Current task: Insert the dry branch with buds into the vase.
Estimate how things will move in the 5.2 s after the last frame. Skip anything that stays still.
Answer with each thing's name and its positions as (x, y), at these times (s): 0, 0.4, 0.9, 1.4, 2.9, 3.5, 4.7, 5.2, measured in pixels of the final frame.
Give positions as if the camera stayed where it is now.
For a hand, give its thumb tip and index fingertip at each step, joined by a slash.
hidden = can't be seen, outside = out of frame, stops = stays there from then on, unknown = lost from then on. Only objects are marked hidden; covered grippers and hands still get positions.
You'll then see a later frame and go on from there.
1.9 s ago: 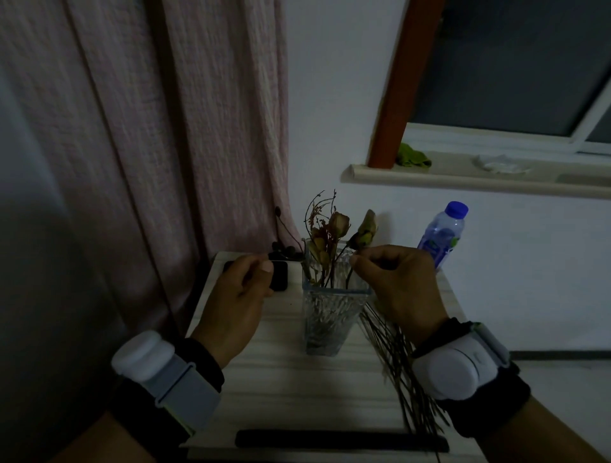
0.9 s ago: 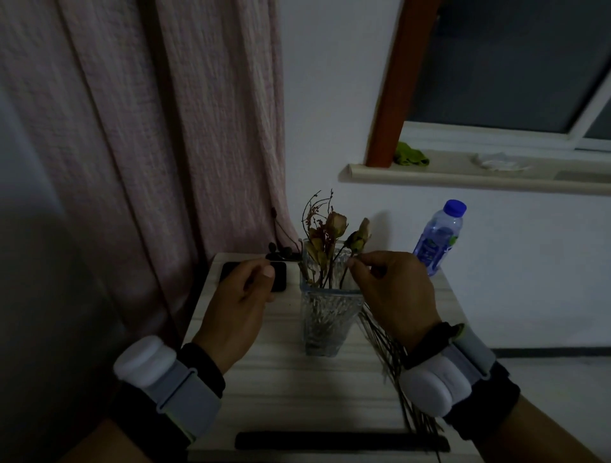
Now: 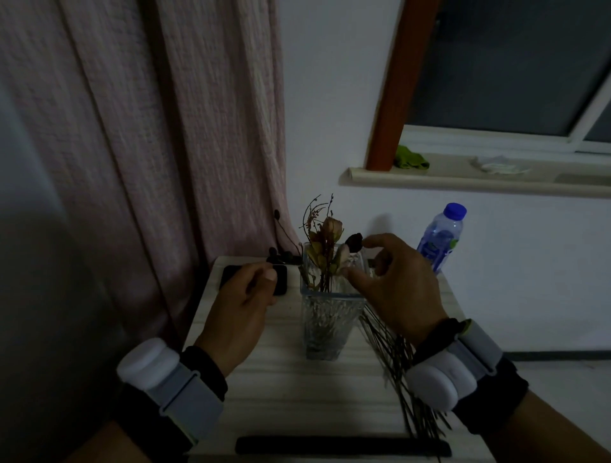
dried stem with pointed greenish bud: (340, 265) (328, 276) (326, 278) (317, 273) stops
left hand: (270, 270)/(279, 267) (269, 272)/(280, 270) (272, 274)/(283, 269) (274, 275)/(284, 272) (282, 276)/(291, 272) (281, 284)/(286, 276) (387, 387)/(390, 388) (401, 373)/(399, 367)
right hand: (344, 267)/(359, 247) (343, 265)/(351, 244) (338, 266)/(341, 249) (319, 268)/(326, 258) (318, 272)/(345, 272) (391, 239)/(394, 250) (404, 349)/(412, 354) (421, 334)/(422, 340)

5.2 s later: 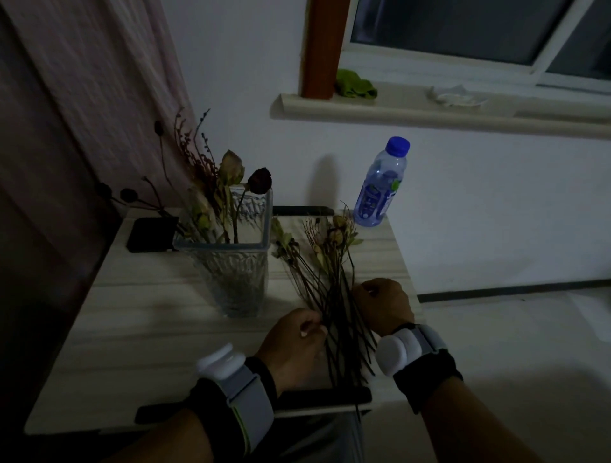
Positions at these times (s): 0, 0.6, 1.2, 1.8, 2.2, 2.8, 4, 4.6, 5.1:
dried stem with tan rosebud: (352, 275) (355, 279) (358, 273) (332, 219) (356, 149) (315, 29) (257, 203) stops
left hand: (324, 326)/(325, 319) (330, 319)/(329, 307) (334, 312)/(332, 298) (334, 287)/(346, 289) (329, 245)/(351, 239) (262, 265)/(271, 266) (257, 284)/(268, 271) (253, 258)/(269, 249) (255, 263)/(270, 254)
right hand: (354, 284)/(356, 289) (355, 287)/(354, 298) (359, 282)/(354, 289) (335, 251)/(335, 257) (369, 114)/(353, 116) outside (259, 184)/(257, 195) (255, 186)/(251, 187) (262, 179)/(266, 178)

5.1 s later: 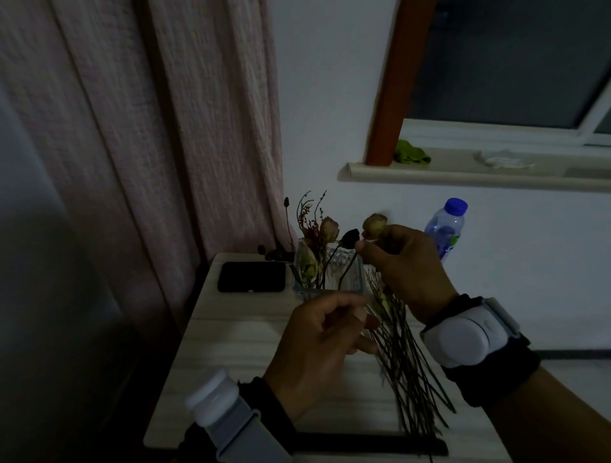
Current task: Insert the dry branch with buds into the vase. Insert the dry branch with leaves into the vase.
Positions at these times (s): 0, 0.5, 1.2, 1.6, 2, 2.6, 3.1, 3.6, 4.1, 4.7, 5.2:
dried stem with round brownish rosebud: hidden hidden hidden (408, 340) (408, 340) (409, 341) (407, 341) (412, 339) (412, 333) (407, 324) (406, 314)
dry branch with green leaves: hidden hidden hidden hidden hidden hidden (404, 343) (406, 342) (405, 337) (404, 330) (401, 320)
left hand: (361, 307)/(371, 300) (365, 311)/(374, 303) (386, 336)/(389, 326) (388, 350)/(388, 340) (393, 363)/(390, 351) (389, 366)/(390, 354) (394, 367)/(393, 357) (403, 355)/(401, 344) (413, 337)/(399, 326) (405, 337)/(413, 330) (404, 328)/(413, 317)
right hand: (357, 239)/(360, 238) (361, 247)/(369, 235) (418, 254)/(415, 254) (428, 313)/(431, 327) (402, 344)/(411, 357) (397, 342)/(412, 353) (406, 341)/(407, 351) (410, 336)/(409, 341) (409, 326)/(412, 332) (403, 318)/(403, 328) (403, 309)/(403, 319)

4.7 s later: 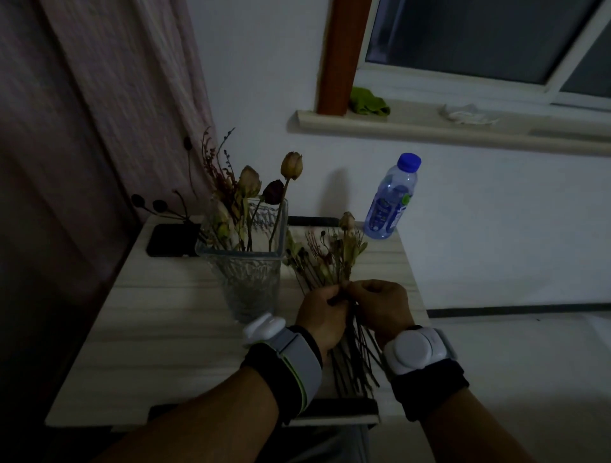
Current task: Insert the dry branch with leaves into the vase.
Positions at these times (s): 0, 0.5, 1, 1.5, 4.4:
dried stem with round brownish rosebud: (347, 288) (343, 278) (339, 277) (338, 278) hidden
dry branch with green leaves: (345, 294) (340, 284) (336, 281) (328, 278) hidden
left hand: (345, 302)/(355, 294) (343, 292)/(354, 280) (339, 280)/(355, 274) (328, 275)/(342, 269) unknown
right hand: (344, 282)/(344, 292) (342, 272)/(342, 282) (343, 276)/(344, 270) (342, 280)/(339, 272) unknown

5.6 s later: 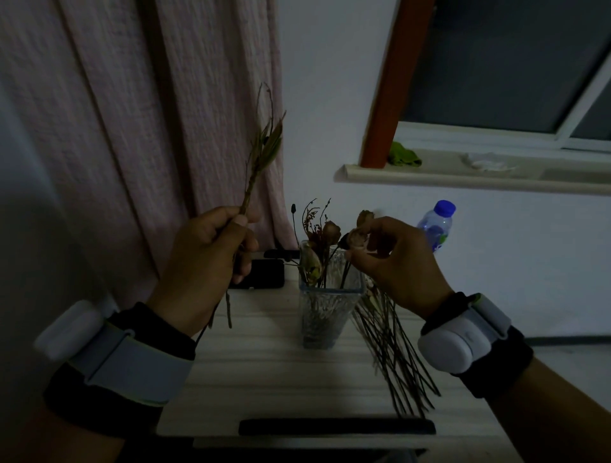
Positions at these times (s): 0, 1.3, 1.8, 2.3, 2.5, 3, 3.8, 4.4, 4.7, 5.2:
dried stem with round brownish rosebud: (347, 265) (335, 263) (335, 260) (350, 264) (352, 262) (354, 260) (353, 263) (359, 268) (362, 278) (361, 280)
dry branch with green leaves: (243, 212) (246, 218) (246, 219) (247, 222) (249, 222) (247, 226) (249, 227) (251, 228) (253, 230) (254, 233)
left hand: (241, 215)/(260, 214) (245, 225)/(262, 225) (245, 225)/(265, 221) (247, 229)/(264, 227) (248, 229)/(265, 226) (247, 231)/(265, 227) (248, 233)/(266, 231) (250, 233)/(269, 234) (252, 235)/(270, 236) (254, 238)/(273, 239)
right hand: (347, 250)/(355, 237) (346, 250)/(357, 228) (332, 243)/(332, 211) (350, 249)/(357, 224) (354, 248)/(361, 224) (356, 247)/(365, 225) (358, 254)/(366, 236) (358, 256)/(376, 228) (358, 264)/(377, 234) (358, 269)/(374, 242)

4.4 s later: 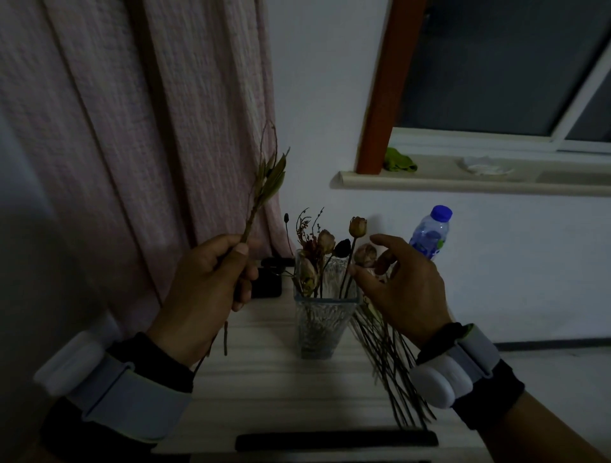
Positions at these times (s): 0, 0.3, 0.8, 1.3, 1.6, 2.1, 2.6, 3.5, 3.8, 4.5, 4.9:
dried stem with round brownish rosebud: (352, 279) (355, 288) (354, 291) (354, 275) (352, 270) (349, 271) (349, 271) (349, 271) (349, 271) hidden hidden
dry branch with green leaves: (243, 239) (245, 241) (246, 244) (247, 246) (245, 246) (245, 244) (238, 207) (269, 174) (270, 182) (271, 220) (273, 232)
left hand: (243, 244)/(261, 245) (244, 246)/(262, 247) (246, 249)/(265, 250) (247, 251)/(265, 251) (245, 252)/(264, 250) (244, 251)/(262, 249) (239, 212)/(258, 210) (266, 182)/(284, 182) (267, 193)/(285, 192) (260, 221)/(281, 241) (265, 237)/(290, 254)
right hand: (353, 265)/(370, 235) (353, 273)/(372, 242) (353, 277)/(370, 250) (357, 260)/(360, 268) (360, 257)/(359, 260) (365, 272)/(366, 258) (391, 238)/(391, 258) (295, 161)/(283, 171) (290, 163)/(279, 176) (296, 190)/(278, 216) (301, 202)/(282, 222)

